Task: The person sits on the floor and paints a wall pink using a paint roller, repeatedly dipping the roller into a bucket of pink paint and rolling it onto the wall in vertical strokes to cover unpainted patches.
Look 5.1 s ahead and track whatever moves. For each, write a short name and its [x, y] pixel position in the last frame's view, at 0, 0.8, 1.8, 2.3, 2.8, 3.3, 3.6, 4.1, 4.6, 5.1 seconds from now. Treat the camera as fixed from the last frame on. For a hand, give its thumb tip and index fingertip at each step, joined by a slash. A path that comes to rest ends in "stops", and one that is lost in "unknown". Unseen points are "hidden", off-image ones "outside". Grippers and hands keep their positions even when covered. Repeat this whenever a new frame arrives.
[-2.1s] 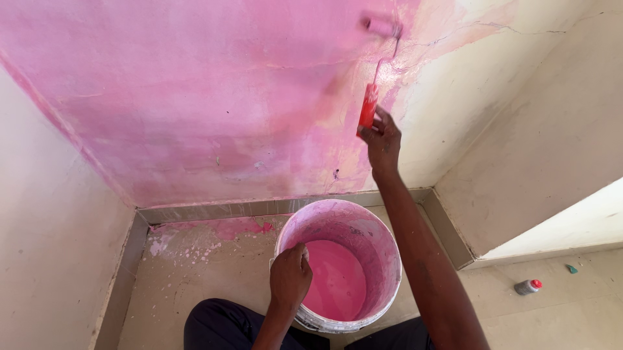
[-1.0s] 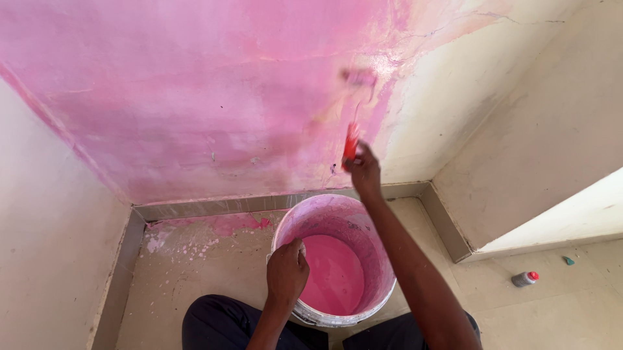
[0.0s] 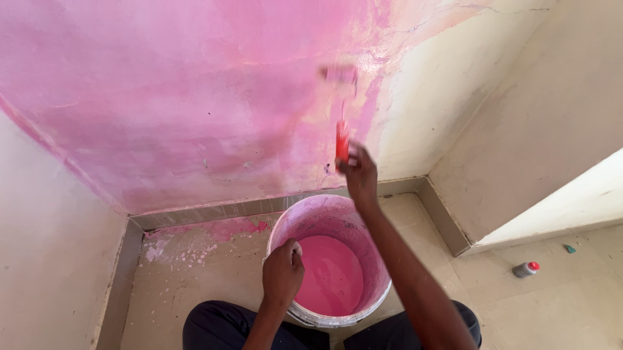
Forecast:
small paint roller with red handle: [343, 122] [352, 74] [344, 46] [332, 115] [322, 104] [321, 102] [320, 74] [311, 152] [316, 96] [313, 137]
left hand: [297, 252]/[299, 252] [353, 103]/[353, 117] [351, 75]/[345, 94] [338, 135]/[340, 154] [326, 125]/[328, 143] [326, 122]/[329, 141] [325, 97]/[329, 116] [317, 167]/[320, 183] [322, 119]/[323, 138] [319, 154]/[322, 170]
right hand: [337, 158]/[348, 140] [356, 125]/[372, 109] [370, 238]/[368, 231] [364, 246]/[364, 235] stops

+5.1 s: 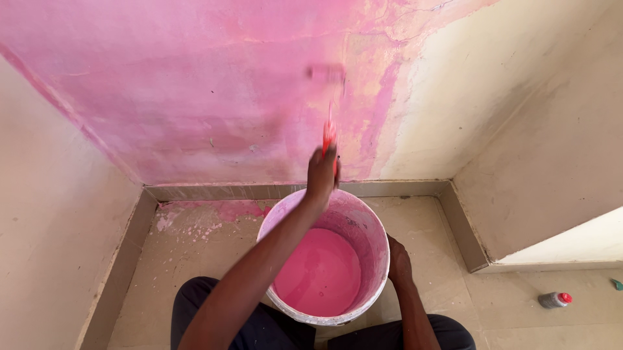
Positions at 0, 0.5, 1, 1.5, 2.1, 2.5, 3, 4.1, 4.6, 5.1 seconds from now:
small paint roller with red handle: [329, 125] [329, 102] [331, 100] [325, 126] [335, 41] [320, 145] [333, 72] [334, 65] [322, 145] [334, 73]
left hand: [333, 144]/[335, 161] [333, 126]/[335, 144] [337, 120]/[337, 139] [329, 145]/[331, 161] [337, 73]/[341, 94] [322, 162]/[325, 177] [336, 97]/[338, 117] [336, 92]/[340, 109] [323, 161]/[326, 176] [335, 98]/[339, 115]

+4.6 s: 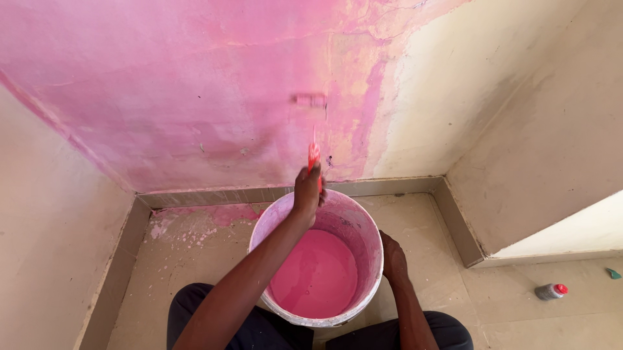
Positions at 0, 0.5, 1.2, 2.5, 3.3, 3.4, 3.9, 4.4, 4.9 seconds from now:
small paint roller with red handle: [314, 146] [322, 73] [315, 84] [327, 50] [326, 64] [324, 66] [316, 135] [326, 80] [324, 114]
left hand: [316, 162]/[320, 176] [325, 99]/[330, 115] [317, 108]/[320, 114] [332, 77]/[327, 91] [329, 91]/[331, 100] [329, 92]/[330, 102] [319, 153]/[319, 161] [330, 105]/[330, 116] [329, 134]/[328, 142]

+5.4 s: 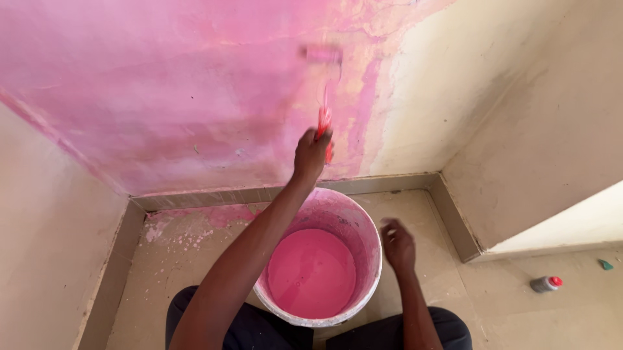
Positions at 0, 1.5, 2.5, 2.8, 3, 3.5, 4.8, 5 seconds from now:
small paint roller with red handle: [324, 109] [353, 79] [360, 59] [351, 100] [344, 130] [353, 87] [346, 82] [342, 102]
left hand: [331, 128]/[328, 140] [326, 177]/[314, 181] [325, 185]/[314, 200] [324, 185]/[314, 199] [325, 185]/[315, 199] [323, 185]/[312, 200] stops
right hand: [383, 226]/[385, 221] [348, 115]/[365, 96] [347, 101]/[363, 96] [340, 134]/[354, 129] [334, 158]/[348, 147] [344, 122]/[362, 107] [335, 132]/[350, 115] [332, 144]/[348, 130]

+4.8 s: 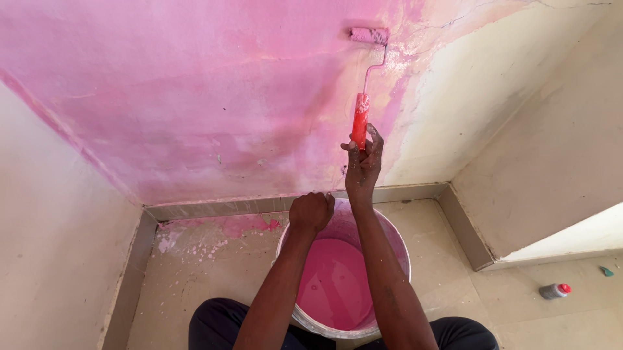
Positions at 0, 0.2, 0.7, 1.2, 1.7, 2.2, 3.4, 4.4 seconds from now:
small paint roller with red handle: [363, 95] [356, 114] [360, 110] [348, 136] [365, 117] [344, 136] [374, 123] [370, 121]
left hand: [330, 195]/[318, 209] [330, 195]/[319, 209] [329, 196]/[319, 211] [329, 195]/[320, 209] [329, 195]/[319, 210] [322, 206]/[317, 210] [329, 194]/[320, 210] [329, 195]/[321, 212]
right hand: [352, 143]/[366, 127] [347, 154]/[361, 141] [356, 155]/[366, 140] [342, 168]/[346, 160] [353, 149]/[353, 148] [325, 162]/[324, 165] [370, 160]/[380, 150] [376, 156]/[369, 150]

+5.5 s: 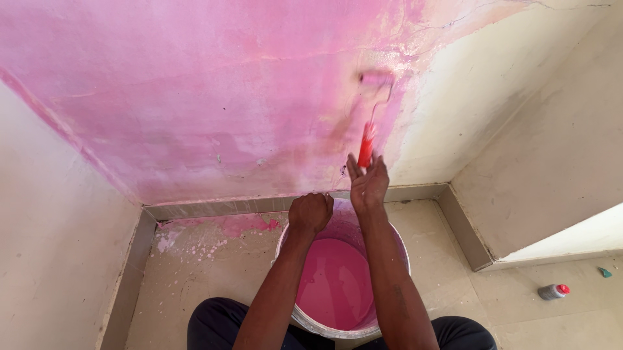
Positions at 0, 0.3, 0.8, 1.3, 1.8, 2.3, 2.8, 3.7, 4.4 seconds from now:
small paint roller with red handle: [370, 123] [373, 122] [379, 106] [367, 136] [377, 132] [385, 107] [374, 129] [379, 110] [372, 116]
right hand: [382, 159]/[372, 153] [387, 157]/[372, 149] [390, 153]/[383, 138] [380, 161]/[373, 160] [393, 163]/[382, 159] [395, 155]/[386, 139] [377, 161]/[376, 156] [370, 150]/[375, 137] [357, 154]/[381, 131]

